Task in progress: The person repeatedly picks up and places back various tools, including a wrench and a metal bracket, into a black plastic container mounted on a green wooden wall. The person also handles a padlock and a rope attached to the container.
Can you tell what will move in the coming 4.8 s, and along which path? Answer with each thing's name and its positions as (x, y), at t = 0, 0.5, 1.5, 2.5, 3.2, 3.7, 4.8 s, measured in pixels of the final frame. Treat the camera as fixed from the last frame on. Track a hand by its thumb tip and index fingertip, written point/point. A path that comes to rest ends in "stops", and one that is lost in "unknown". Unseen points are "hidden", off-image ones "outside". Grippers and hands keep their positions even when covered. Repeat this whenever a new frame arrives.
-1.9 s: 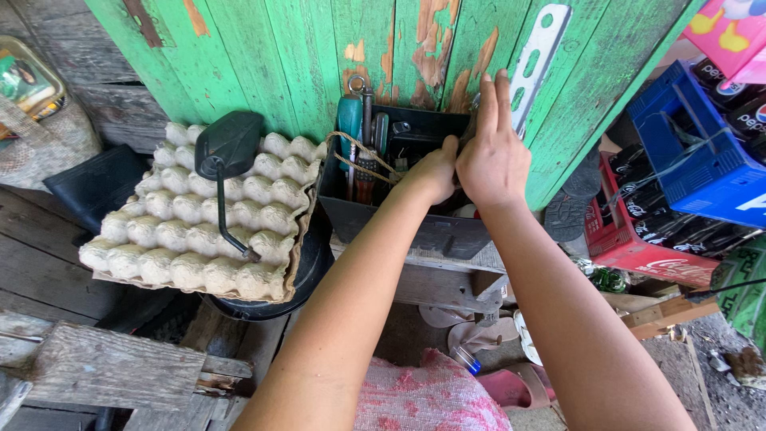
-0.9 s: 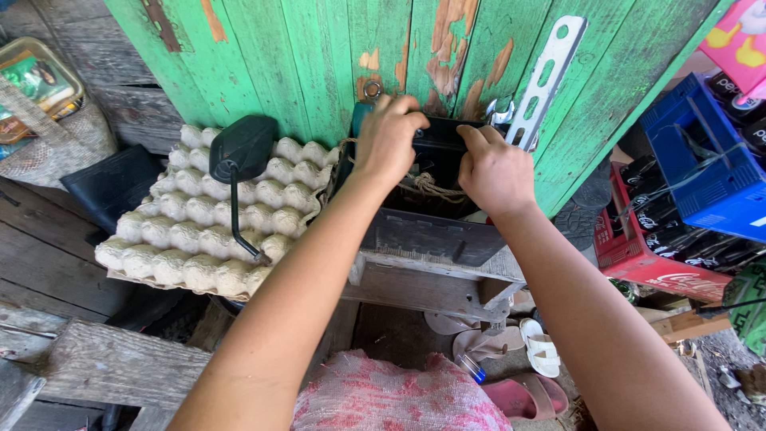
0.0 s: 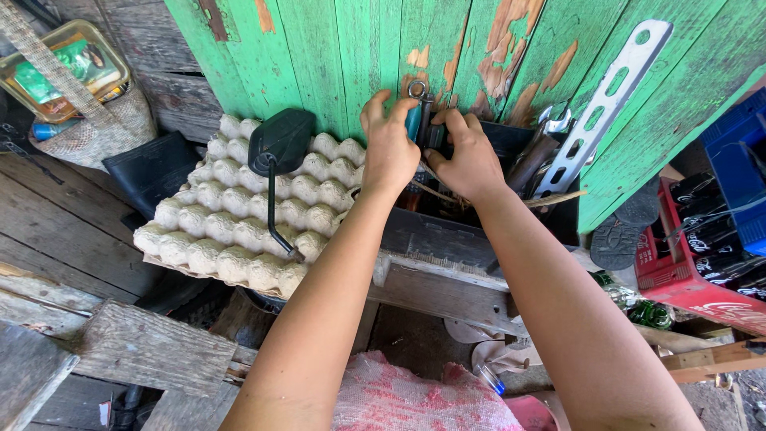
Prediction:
flat file with orange handle: (434, 139) (447, 132) (436, 141) (434, 138) (442, 130) (435, 119) (444, 129)
thin file with red handle: (425, 122) (423, 128) (426, 129) (420, 130) (428, 143) (419, 125) (429, 133)
left hand: (401, 144)/(414, 105) (413, 157)/(433, 125) (412, 155)/(431, 107) (386, 126)/(396, 88) (400, 157)/(429, 106) (429, 152)/(423, 137) (418, 145)/(422, 124)
right hand: (430, 156)/(439, 119) (447, 133)/(463, 104) (454, 147)/(439, 116) (428, 176)/(430, 155) (440, 141)/(445, 114) (435, 135)/(455, 86) (434, 148)/(451, 97)

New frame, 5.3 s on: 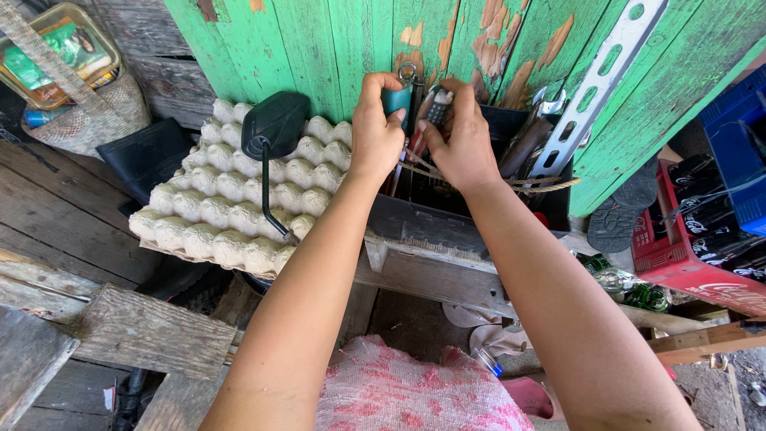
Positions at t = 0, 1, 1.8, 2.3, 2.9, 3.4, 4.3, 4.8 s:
thin file with red handle: (423, 120) (417, 104) hidden hidden hidden hidden hidden hidden
left hand: (400, 110)/(392, 85) (411, 138)/(421, 121) (412, 143)/(445, 114) (407, 130)/(437, 77) (418, 139)/(440, 106) (423, 132)/(438, 111) (426, 143)/(445, 121) (427, 150)/(452, 106)
right hand: (423, 127)/(446, 84) (453, 139)/(443, 102) (468, 151)/(459, 115) (458, 155)/(446, 107) (439, 139)/(448, 123) (455, 131)/(463, 122) (453, 133)/(458, 118) (462, 180)/(452, 164)

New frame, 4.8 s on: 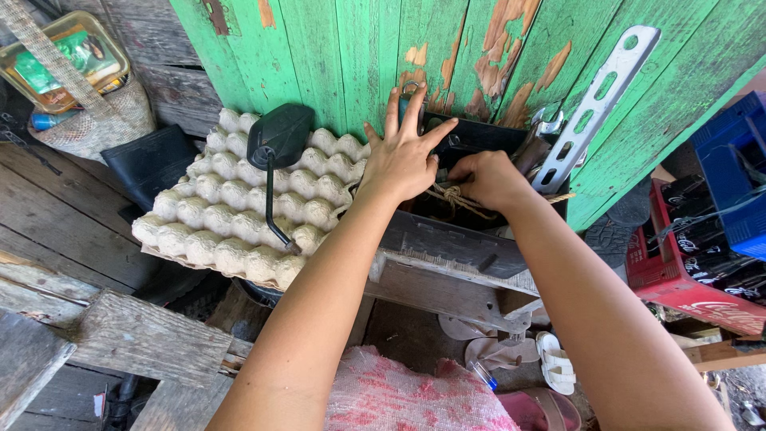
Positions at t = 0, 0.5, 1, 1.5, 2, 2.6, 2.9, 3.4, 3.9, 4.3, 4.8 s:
grey metal padlock: hidden hidden (452, 157) (464, 155) (480, 136) (478, 126) (482, 129) (475, 126) (472, 141) (465, 158) (459, 159)
left hand: (431, 162)/(455, 121) (423, 174)/(456, 119) (426, 177)/(452, 115) (426, 170)/(457, 131) (477, 181)/(476, 101) (458, 148)/(472, 87) (473, 147)/(468, 89) (478, 142)/(467, 84) (466, 144)/(466, 89) (438, 152)/(461, 127) (447, 152)/(450, 144)
right hand: (464, 192)/(454, 176) (466, 190)/(451, 173) (455, 178)/(463, 169) (467, 162)/(477, 138) (483, 144)/(498, 105) (479, 137)/(489, 105) (489, 126)/(503, 106) (501, 128)/(523, 86) (463, 159)/(479, 123) (463, 168)/(474, 144) (462, 167)/(467, 143)

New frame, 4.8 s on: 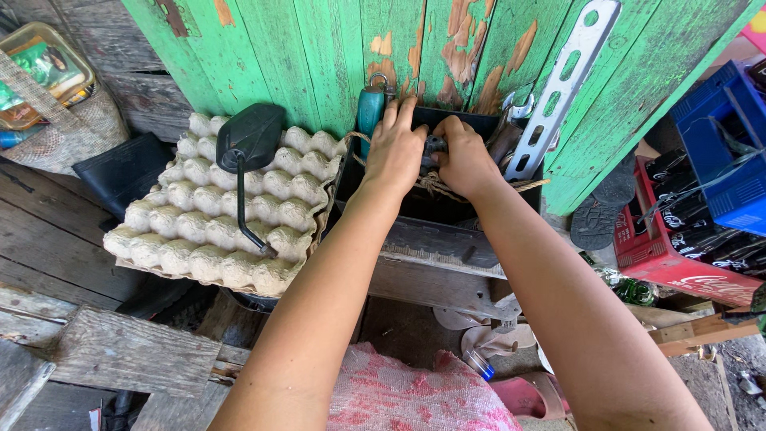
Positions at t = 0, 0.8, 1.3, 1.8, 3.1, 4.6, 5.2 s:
grey metal padlock: (433, 150) (431, 155) (453, 156) stops
rusty brown metal rod: (503, 142) (503, 142) (503, 142) (503, 142) (515, 125) (511, 137) (505, 112)
slotted silver metal bracket: (561, 89) (561, 89) (561, 89) (561, 89) (564, 86) (580, 89) (565, 88)
left hand: (421, 143)/(423, 135) (412, 151)/(430, 130) (413, 150)/(433, 126) (465, 149)/(476, 124) (520, 129)/(517, 76) (500, 171)/(499, 117) (502, 126)/(496, 95)
right hand: (437, 158)/(441, 132) (447, 167)/(432, 146) (476, 132)/(460, 103) (567, 132)/(584, 107) (557, 143)/(559, 120) (568, 133)/(576, 130) (549, 149)/(569, 124)

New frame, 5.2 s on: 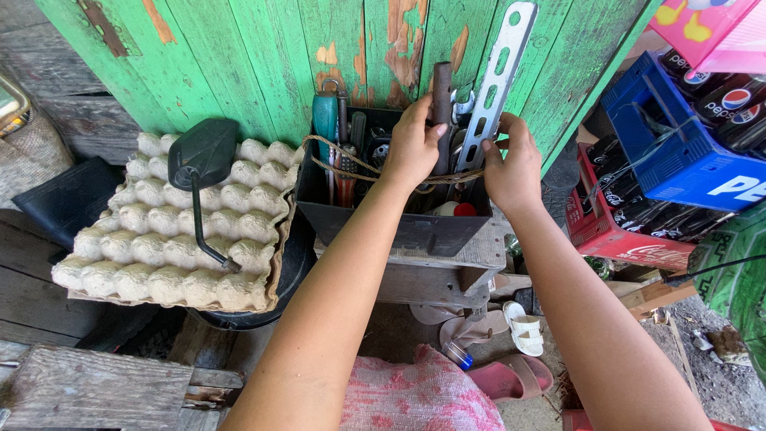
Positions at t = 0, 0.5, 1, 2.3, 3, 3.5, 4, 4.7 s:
grey metal padlock: (381, 154) (381, 154) (381, 154) (381, 154) (381, 154) (376, 158) (372, 160) (362, 179)
rusty brown metal rod: (442, 114) (448, 146) (437, 139) (446, 137) stops
left hand: (444, 127)/(434, 98) (432, 176)/(428, 126) (435, 148)/(434, 114) (375, 132)/(376, 130) (350, 141)/(370, 130) (333, 158)/(354, 121) (335, 153)/(355, 123) (340, 149)/(356, 125)
right hand: (488, 145)/(502, 121) (489, 146)/(517, 96) (442, 155)/(438, 116) (440, 173)/(424, 150) (440, 167)/(424, 151) (414, 157)/(402, 152) (398, 156)/(383, 148) (394, 188)/(378, 172)

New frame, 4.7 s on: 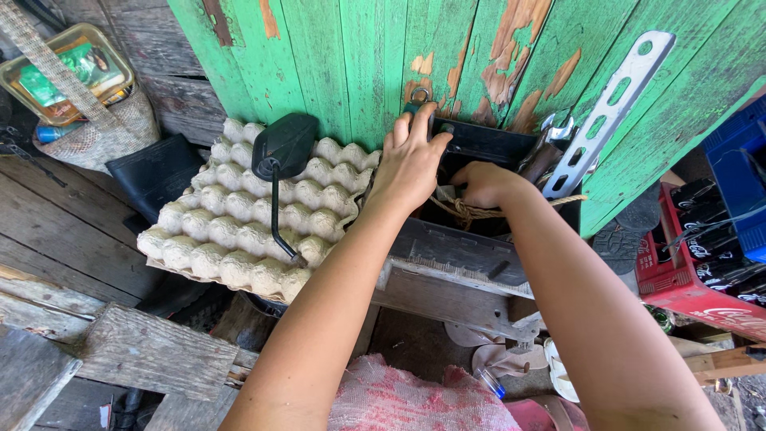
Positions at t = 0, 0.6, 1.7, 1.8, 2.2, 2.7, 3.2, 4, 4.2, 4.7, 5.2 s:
grey metal padlock: (448, 192) (464, 172) (478, 166) (481, 165) (480, 178) (477, 171) (480, 160) hidden hidden hidden hidden
left hand: (427, 157)/(447, 135) (419, 164)/(446, 136) (447, 190)/(457, 159) (446, 188)/(461, 155) (442, 182)/(464, 152) (442, 193)/(460, 169) (454, 172)/(480, 143) (450, 155)/(468, 128) (451, 154)/(469, 127) (456, 164)/(465, 153) (443, 190)/(441, 199)
right hand: (465, 202)/(450, 182) (454, 175)/(467, 145) (466, 177)/(466, 166) (468, 176)/(465, 161) (470, 183)/(461, 164) (468, 189)/(464, 172) (477, 167)/(474, 151) (447, 179)/(451, 153) (442, 173)/(453, 151) (460, 188)/(462, 184) (469, 178)/(461, 167)

